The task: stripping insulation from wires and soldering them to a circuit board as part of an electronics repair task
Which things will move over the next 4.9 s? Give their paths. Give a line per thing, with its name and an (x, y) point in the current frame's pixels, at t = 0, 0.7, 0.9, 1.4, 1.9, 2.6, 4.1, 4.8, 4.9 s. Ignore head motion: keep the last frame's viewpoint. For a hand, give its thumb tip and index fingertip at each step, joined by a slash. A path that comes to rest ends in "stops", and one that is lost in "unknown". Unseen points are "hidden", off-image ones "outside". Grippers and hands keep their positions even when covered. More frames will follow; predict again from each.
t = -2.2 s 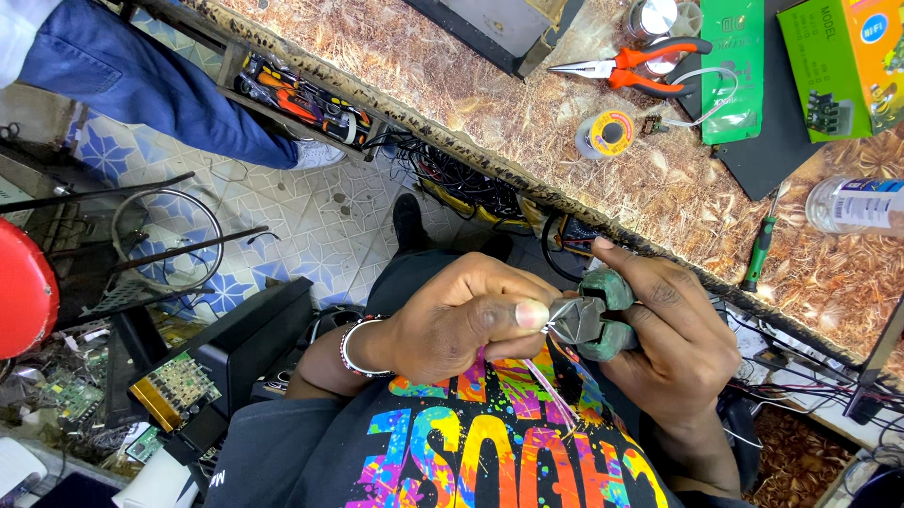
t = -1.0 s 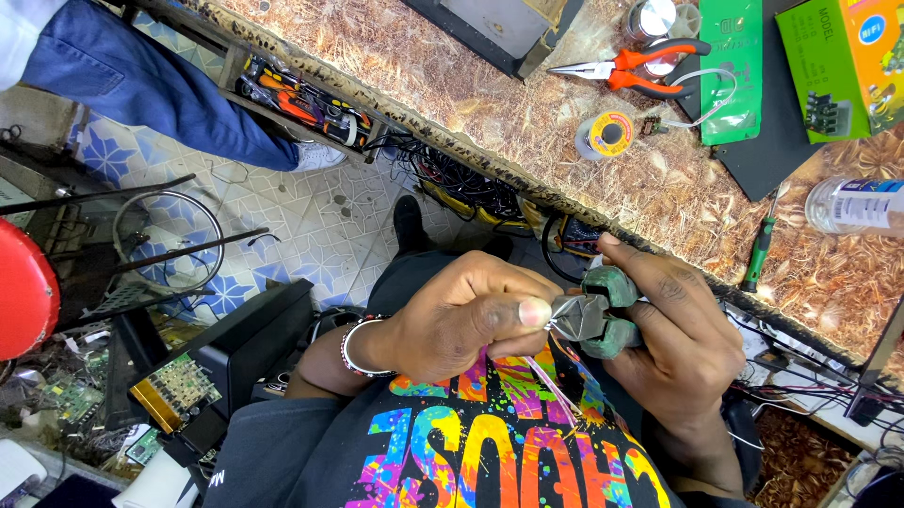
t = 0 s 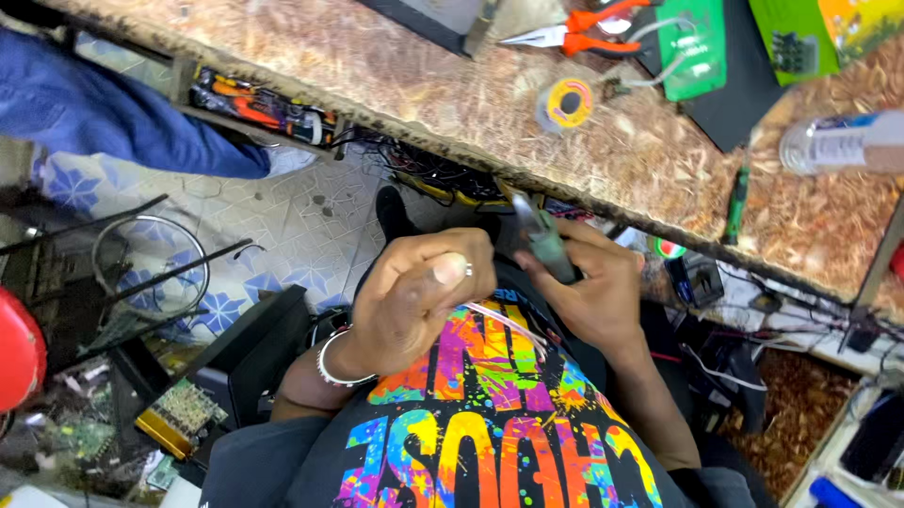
green-handled diagonal cutters: (544, 243) (662, 177) stops
white ribbon cable: (487, 312) (519, 252) (540, 249) (535, 265) (534, 269) (516, 250) (521, 220) (533, 209) (526, 193)
left hand: (458, 270)/(445, 314) (509, 275)/(521, 253) (515, 280)/(510, 258) (523, 281)/(516, 264) (526, 278)/(526, 269) (529, 269)/(527, 256) (540, 242)/(540, 230) (545, 232)/(545, 228) (537, 222)/(533, 220)
right hand: (525, 257)/(534, 250) (629, 207)/(637, 195) (548, 281)/(559, 243) (555, 263)/(552, 253) (544, 264)/(545, 254) (535, 266)/(546, 263) (551, 251)/(546, 236) (804, 239)/(784, 240) outside

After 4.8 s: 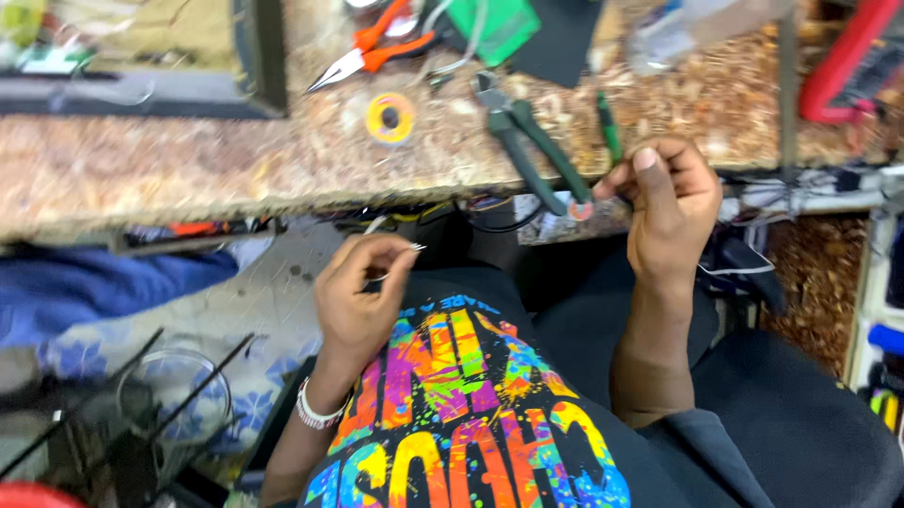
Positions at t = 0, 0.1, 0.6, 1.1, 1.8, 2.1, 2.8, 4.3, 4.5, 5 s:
white ribbon cable: (388, 236) (382, 221) (394, 173) (379, 162) (390, 171) (378, 168) (367, 162) stops
soldering iron: hidden hidden hidden hidden (668, 220) (607, 236) (512, 214) stops
left hand: (410, 250)/(409, 247) (405, 242)/(403, 241) (410, 196)/(406, 189) (401, 186)/(396, 182) (424, 191)/(414, 189) (425, 189)/(417, 189) (420, 174)/(413, 172) stops
right hand: (646, 151)/(635, 157) (846, 116)/(831, 120) outside unknown

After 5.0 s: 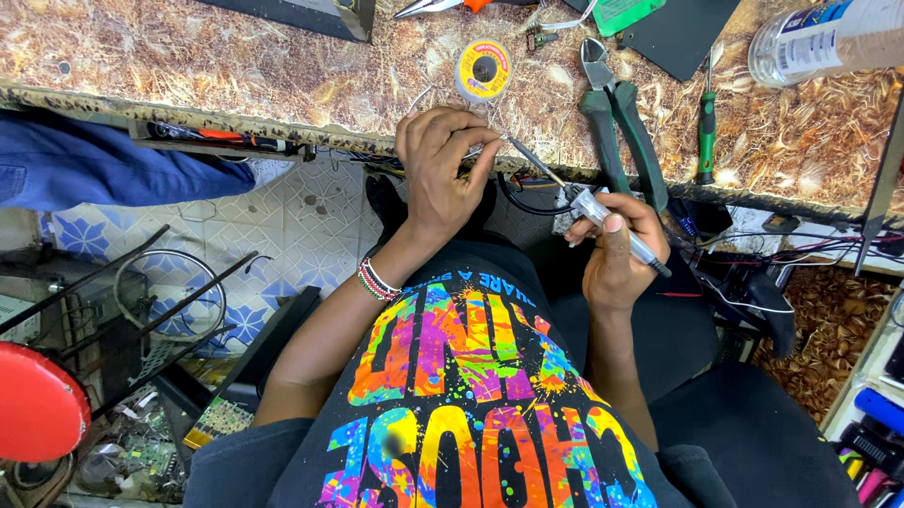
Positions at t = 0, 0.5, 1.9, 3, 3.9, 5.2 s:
white ribbon cable: (441, 113) (440, 112) (440, 113) (439, 113) (439, 115) (416, 237)
soldering iron: (583, 202) (583, 201) (584, 201) (582, 200) (595, 203) (589, 6)
left hand: (500, 140)/(492, 136) (499, 139)/(491, 136) (497, 141)/(493, 144) (497, 140)/(493, 139) (496, 140)/(493, 139) (411, 239)/(409, 232)
right hand: (613, 219)/(602, 198) (613, 220)/(602, 198) (612, 218)/(602, 197) (609, 218)/(598, 197) (624, 223)/(611, 200) (533, 66)/(537, 56)

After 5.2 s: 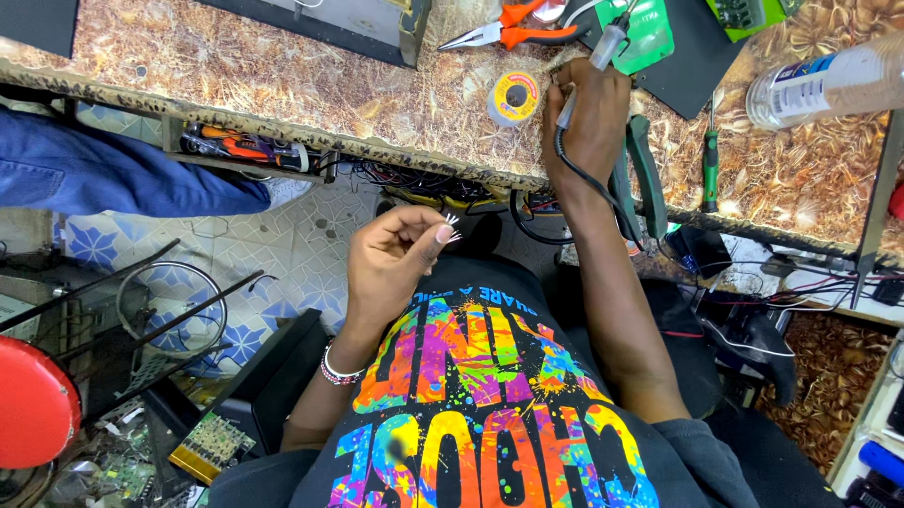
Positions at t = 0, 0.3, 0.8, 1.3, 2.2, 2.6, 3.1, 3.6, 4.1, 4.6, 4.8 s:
white ribbon cable: (449, 229) (459, 227) (495, 169) (527, 143) (491, 248) (461, 151) (410, 164) (413, 183) (409, 198) stops
soldering iron: (612, 40) (653, 87) (622, 99) (717, 136) (701, 201) (694, 164) (685, 159) (664, 160) (661, 167) (662, 169) (642, 166)
small circuit board with attached cable: (559, 68) (564, 134) (545, 145) (597, 195) (578, 252) (576, 220) (573, 218) (551, 222) (540, 233) (537, 231) (531, 234)
left hand: (446, 228)/(443, 224) (460, 234)/(457, 225) (508, 145)/(507, 144) (547, 200)/(540, 195) (536, 272)/(538, 256) (463, 232)/(471, 224) (453, 227)/(409, 194) (459, 230)/(457, 219) (498, 247)/(491, 239) (489, 244)/(482, 238) (484, 247)/(479, 239)
right hand: (560, 88)/(564, 79) (571, 140)/(601, 138) (550, 151)/(578, 153) (607, 204)/(658, 209) (596, 267)/(623, 285) (583, 237)/(609, 250) (580, 233)/(612, 242) (556, 234)/(590, 243) (542, 240)/(582, 241) (543, 237)/(584, 240) (541, 253)/(595, 248)

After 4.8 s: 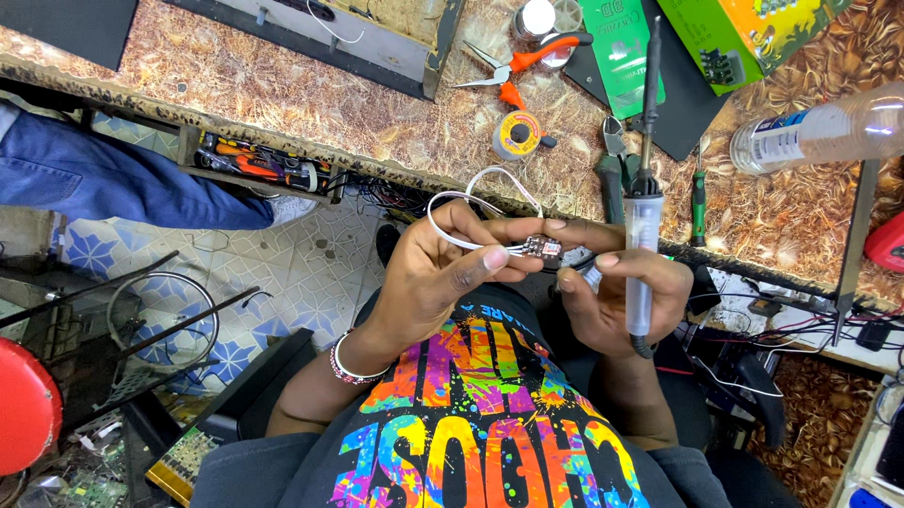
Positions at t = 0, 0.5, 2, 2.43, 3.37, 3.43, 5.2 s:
white ribbon cable: (431, 209) (434, 216) (419, 216) (413, 215) (412, 210) (410, 210) (381, 228)
soldering iron: (644, 192) (662, 176) (644, 177) (649, 178) (669, 194) (670, 196) (679, 405)
small circuit board with attached cable: (542, 248) (538, 247) (525, 254) (531, 261) (534, 264) (534, 266) (511, 271)
left hand: (502, 255)/(496, 250) (505, 265)/(496, 257) (494, 269)/(480, 265) (493, 272)/(476, 266) (497, 283)/(481, 274) (494, 284)/(478, 275) (478, 300)/(461, 286)
right hand: (551, 266)/(601, 263) (557, 252)/(625, 243) (562, 259)/(620, 250) (600, 274)/(638, 252) (592, 289)/(641, 271) (618, 301)/(643, 274) (774, 418)/(819, 394)

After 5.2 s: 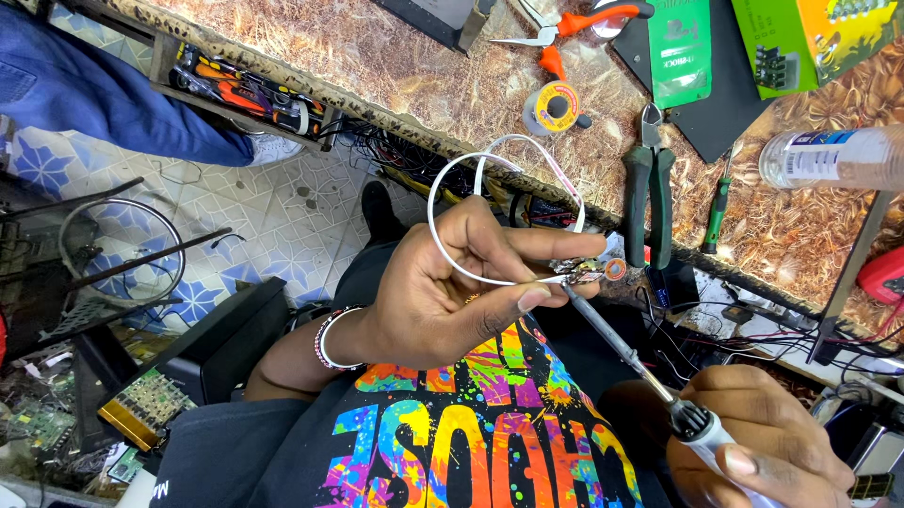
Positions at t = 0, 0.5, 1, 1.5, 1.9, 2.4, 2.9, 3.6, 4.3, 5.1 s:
white ribbon cable: (432, 198) (432, 198) (424, 201) (422, 226) (419, 226) (420, 229) (419, 227) (421, 226) (421, 212) (423, 227)
soldering iron: (685, 412) (683, 413) (788, 438) (747, 374) (730, 360) (732, 361) (769, 375) (764, 368) (762, 359) (730, 353)
left hand: (534, 296)/(518, 278) (534, 295)/(519, 279) (529, 297)/(514, 278) (531, 312)/(528, 297) (530, 308)/(524, 293) (533, 307)/(523, 295) (528, 311)/(526, 297) (530, 312)/(526, 299) (535, 302)/(520, 285) (536, 310)/(516, 292)
right hand: (783, 438)/(831, 420) (703, 475)/(724, 448) (786, 470)/(798, 438) (843, 429)/(754, 372) (792, 385)/(842, 421) (812, 397)/(835, 391) (845, 433)/(766, 373) (844, 430)/(776, 361) (848, 412)/(789, 357) (831, 402)/(802, 366)

